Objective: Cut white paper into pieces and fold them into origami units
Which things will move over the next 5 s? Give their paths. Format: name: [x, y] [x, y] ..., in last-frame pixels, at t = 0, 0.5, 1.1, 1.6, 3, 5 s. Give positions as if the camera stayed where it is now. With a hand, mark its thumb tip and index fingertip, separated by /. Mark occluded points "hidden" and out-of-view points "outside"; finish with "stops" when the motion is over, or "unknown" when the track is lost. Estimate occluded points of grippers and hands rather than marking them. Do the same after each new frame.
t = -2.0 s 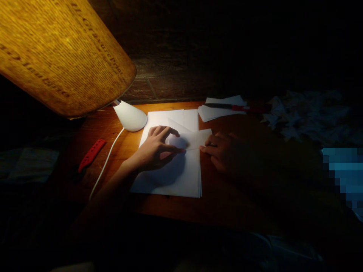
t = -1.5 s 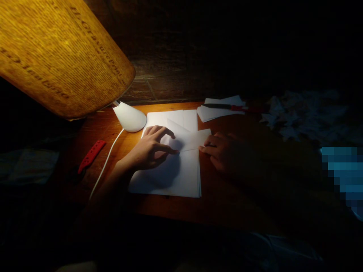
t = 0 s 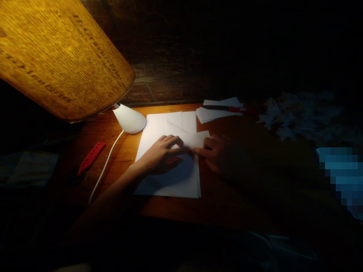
creased white paper sheet: [187, 139] [186, 140] [185, 140] [184, 141] [178, 137] [179, 146]
left hand: [181, 157]/[190, 153] [178, 154]/[176, 156] [170, 155]/[166, 159] [167, 150]/[175, 127] [160, 131]/[155, 138] [163, 134]/[162, 134]
right hand: [204, 154]/[195, 151] [204, 153]/[196, 153] [218, 145]/[214, 148] [209, 144]/[206, 129] [216, 139]/[215, 143] [192, 127]/[197, 136]

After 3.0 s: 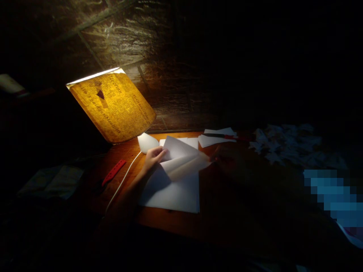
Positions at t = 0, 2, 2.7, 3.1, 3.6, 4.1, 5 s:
creased white paper sheet: [183, 157] [183, 164] [186, 164] [188, 162] stops
left hand: [170, 152]/[165, 158] [171, 154]/[171, 154] [167, 164]/[174, 164] [168, 176]/[180, 168] [178, 177]/[184, 171] [176, 172]/[180, 175] [177, 170]/[175, 176]
right hand: [210, 159]/[210, 163] [193, 150]/[198, 157] [205, 165]/[195, 160] [204, 172]/[193, 167] [200, 172]/[193, 169] [198, 173]/[196, 172] [193, 170]/[197, 173]

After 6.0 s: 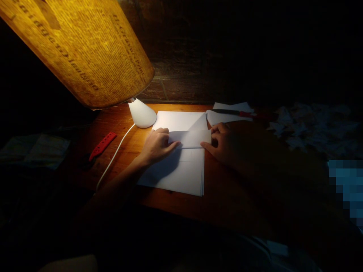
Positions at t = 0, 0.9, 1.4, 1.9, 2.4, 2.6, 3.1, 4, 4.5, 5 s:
left hand: [179, 142]/[165, 148] [179, 142]/[177, 129] [184, 149]/[195, 149] [182, 151]/[192, 151] [180, 149]/[189, 149] stops
right hand: [201, 142]/[211, 148] [202, 143]/[213, 140] [203, 145]/[198, 145] [203, 149]/[196, 150] [204, 149]/[194, 148] [202, 149]/[192, 149] [203, 149]/[191, 150] [211, 142]/[211, 152] [208, 144]/[205, 150] [213, 140]/[212, 150]

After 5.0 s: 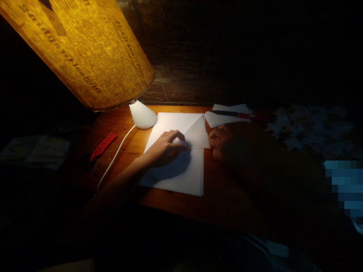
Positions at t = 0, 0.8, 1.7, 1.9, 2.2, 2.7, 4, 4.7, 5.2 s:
left hand: [179, 149]/[189, 151] [180, 149]/[189, 150] [179, 149]/[189, 151] [177, 149]/[185, 152] [172, 149]/[179, 153] [165, 150]/[169, 154] [179, 153]/[188, 154] stops
right hand: [213, 141]/[211, 151] [199, 154]/[188, 152] [200, 153]/[188, 153] [201, 153]/[188, 152] [201, 153]/[189, 152] [201, 151]/[191, 153] [200, 153]/[191, 153] [198, 153]/[190, 152] [197, 153]/[188, 151]

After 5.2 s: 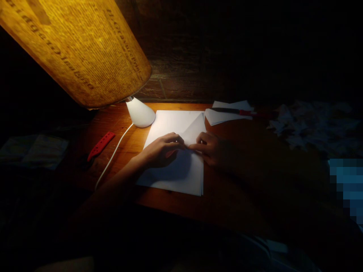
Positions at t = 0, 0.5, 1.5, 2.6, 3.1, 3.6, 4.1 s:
left hand: [177, 150]/[186, 152] [173, 149]/[180, 154] [170, 148]/[176, 153] [163, 150]/[167, 155] [162, 150]/[164, 155] [161, 150]/[161, 156] [175, 150]/[179, 132]
right hand: [196, 152]/[188, 150] [203, 148]/[197, 152] [207, 148]/[200, 152] [220, 145]/[214, 152] [209, 149]/[200, 151] [212, 148]/[207, 154] [203, 145]/[202, 130]

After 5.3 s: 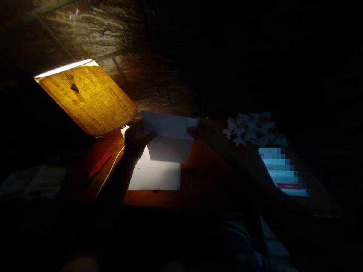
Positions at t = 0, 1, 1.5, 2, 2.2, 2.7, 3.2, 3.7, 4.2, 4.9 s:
creased white paper sheet: [170, 137] [184, 159] [184, 161] [184, 169] [183, 170] [181, 172] [172, 166] [169, 165] [169, 163] [172, 159]
left hand: [159, 133]/[154, 125] [172, 145]/[173, 145] [170, 141]/[174, 146] [179, 153]/[177, 155] [179, 152]/[173, 155] [179, 151]/[171, 155] [172, 145]/[162, 149] [168, 143]/[160, 147] [168, 141]/[160, 145] [177, 162]/[179, 141]
right hand: [185, 128]/[194, 132] [191, 146]/[188, 145] [188, 142]/[188, 144] [185, 151]/[185, 153] [185, 150]/[186, 154] [182, 153]/[185, 155] [185, 149]/[188, 153] [185, 149]/[187, 154] [185, 146]/[189, 152] [188, 145]/[189, 150]

